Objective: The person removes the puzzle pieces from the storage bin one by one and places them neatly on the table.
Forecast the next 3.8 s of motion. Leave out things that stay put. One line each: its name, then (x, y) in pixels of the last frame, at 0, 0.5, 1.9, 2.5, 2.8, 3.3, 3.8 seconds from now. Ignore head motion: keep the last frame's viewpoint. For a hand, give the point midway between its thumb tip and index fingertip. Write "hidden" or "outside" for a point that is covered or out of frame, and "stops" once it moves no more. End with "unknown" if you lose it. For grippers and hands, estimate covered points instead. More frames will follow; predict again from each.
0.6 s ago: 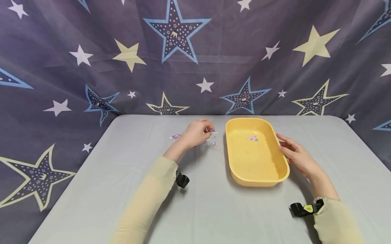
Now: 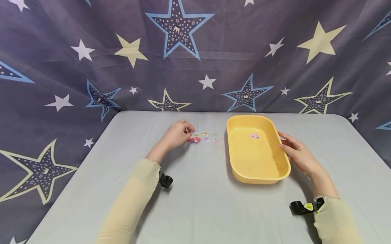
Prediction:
small blue-green puzzle piece: (193, 134) (184, 137) (185, 139) (181, 140) stops
left hand: (188, 132) (178, 136) (182, 133) (211, 129) (228, 127) (245, 133) (251, 133)

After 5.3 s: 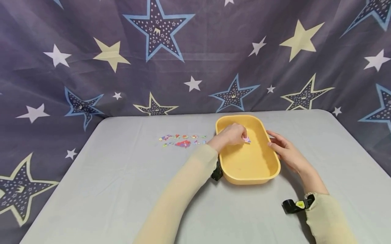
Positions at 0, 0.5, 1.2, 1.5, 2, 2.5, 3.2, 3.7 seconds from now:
small pink-purple puzzle piece: (246, 140) (244, 137) (230, 133) (217, 134) (197, 135) (179, 138) (160, 143) (156, 145)
left hand: (240, 139) (238, 136) (224, 133) (211, 133) (192, 136) (174, 139) (156, 144) (151, 144)

